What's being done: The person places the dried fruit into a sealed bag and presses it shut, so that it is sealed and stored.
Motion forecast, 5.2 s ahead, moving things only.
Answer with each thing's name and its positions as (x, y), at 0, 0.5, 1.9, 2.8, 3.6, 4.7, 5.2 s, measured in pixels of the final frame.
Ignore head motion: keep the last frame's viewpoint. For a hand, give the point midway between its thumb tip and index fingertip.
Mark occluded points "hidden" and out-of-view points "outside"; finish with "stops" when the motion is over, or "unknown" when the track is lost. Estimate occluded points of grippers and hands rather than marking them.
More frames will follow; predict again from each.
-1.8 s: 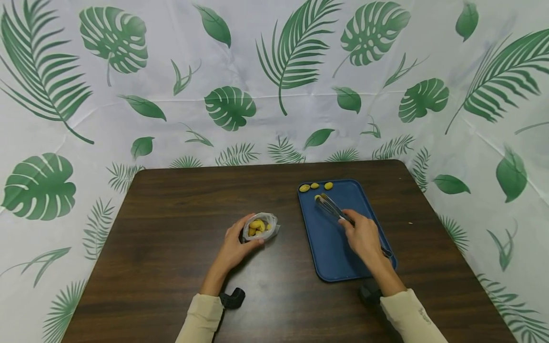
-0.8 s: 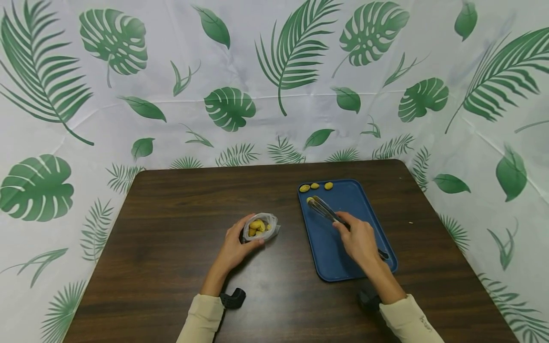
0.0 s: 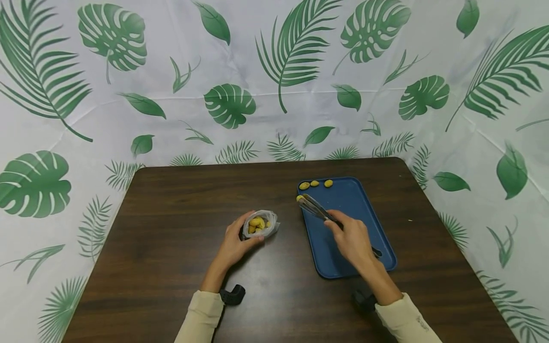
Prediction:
metal tongs: (329, 217) (324, 218) (303, 224) (298, 224) (317, 213) (325, 206) (331, 199)
yellow dried fruit: (300, 199) (293, 200) (272, 210) (264, 224) stops
right hand: (328, 217) (322, 217) (302, 224) (295, 223) (314, 210) (324, 203) (331, 196)

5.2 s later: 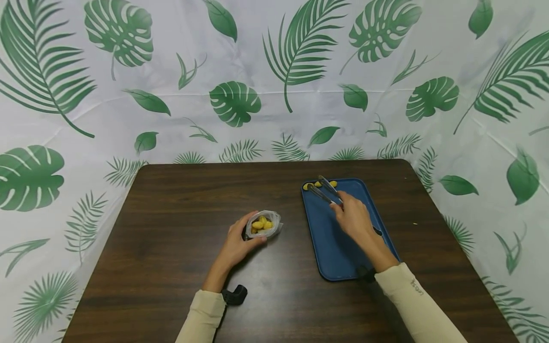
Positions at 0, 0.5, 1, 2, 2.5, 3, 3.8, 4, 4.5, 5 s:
metal tongs: (336, 200) (336, 200) (335, 197) (335, 200) (338, 204) (337, 204) (336, 206) (335, 207) (333, 209) (329, 212)
yellow dried fruit: (307, 187) (307, 187) (307, 187) (309, 187) (309, 188) (308, 185) (305, 187) (304, 188) (300, 190) (296, 192)
right hand: (336, 197) (335, 196) (332, 193) (334, 198) (336, 201) (336, 200) (334, 203) (333, 204) (331, 206) (327, 209)

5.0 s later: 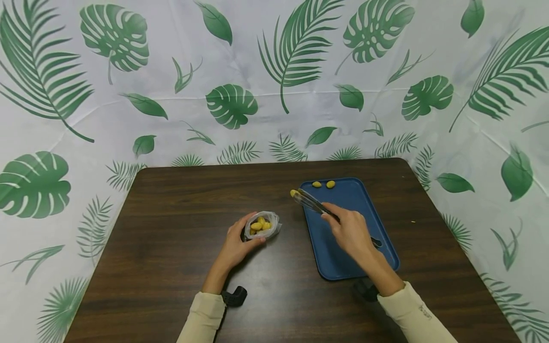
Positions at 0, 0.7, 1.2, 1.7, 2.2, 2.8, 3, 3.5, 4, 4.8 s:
metal tongs: (327, 212) (321, 214) (315, 217) (309, 222) (304, 222) (299, 223) (298, 222) (307, 218) (315, 214) (326, 212)
yellow dried fruit: (293, 192) (287, 196) (280, 200) (273, 206) (268, 208) (263, 210) (262, 214) (263, 221) stops
right hand: (324, 209) (318, 212) (312, 214) (304, 219) (300, 221) (295, 222) (295, 220) (303, 214) (313, 209) (323, 208)

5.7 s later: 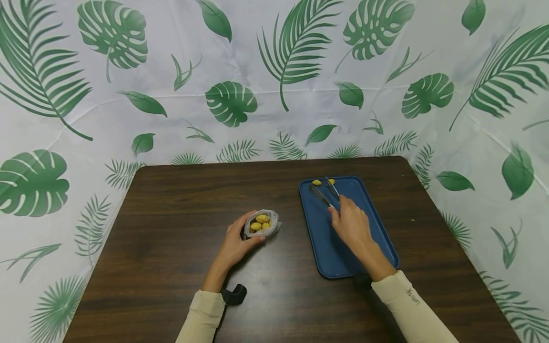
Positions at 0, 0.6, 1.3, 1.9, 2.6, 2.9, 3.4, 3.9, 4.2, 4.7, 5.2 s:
metal tongs: (335, 205) (340, 203) (346, 199) (346, 198) (346, 196) (347, 197) (350, 198) (351, 198) (348, 201) (343, 204) (336, 205)
yellow dried fruit: (331, 181) (331, 181) (331, 181) (331, 181) (332, 182) (332, 181) (334, 178) (331, 174) (328, 177) (321, 182) (313, 183)
right hand: (336, 201) (342, 199) (346, 196) (346, 199) (347, 198) (348, 197) (350, 196) (348, 197) (345, 199) (340, 202) (332, 204)

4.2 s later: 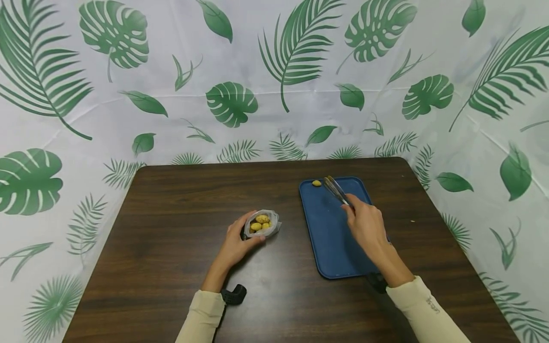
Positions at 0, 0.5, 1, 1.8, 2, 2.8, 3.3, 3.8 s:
metal tongs: (348, 203) (344, 206) (336, 207) (328, 212) (325, 213) (317, 217) (310, 220) (307, 221)
yellow dried fruit: (329, 180) (322, 183) (313, 184) (302, 189) (299, 190) (289, 195) (282, 199) (278, 202)
right hand: (345, 201) (340, 204) (333, 206) (324, 209) (321, 211) (313, 215) (307, 218) (303, 220)

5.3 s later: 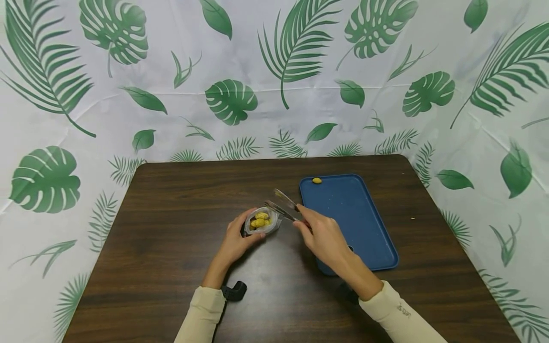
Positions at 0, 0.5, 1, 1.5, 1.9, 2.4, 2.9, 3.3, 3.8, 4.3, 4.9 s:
metal tongs: (300, 217) (308, 214) (315, 212) (320, 211) (323, 208) (326, 205) (327, 202) (328, 199) (329, 197) stops
right hand: (298, 214) (306, 211) (312, 210) (317, 207) (321, 204) (324, 200) (327, 197) (328, 195) (329, 193) stops

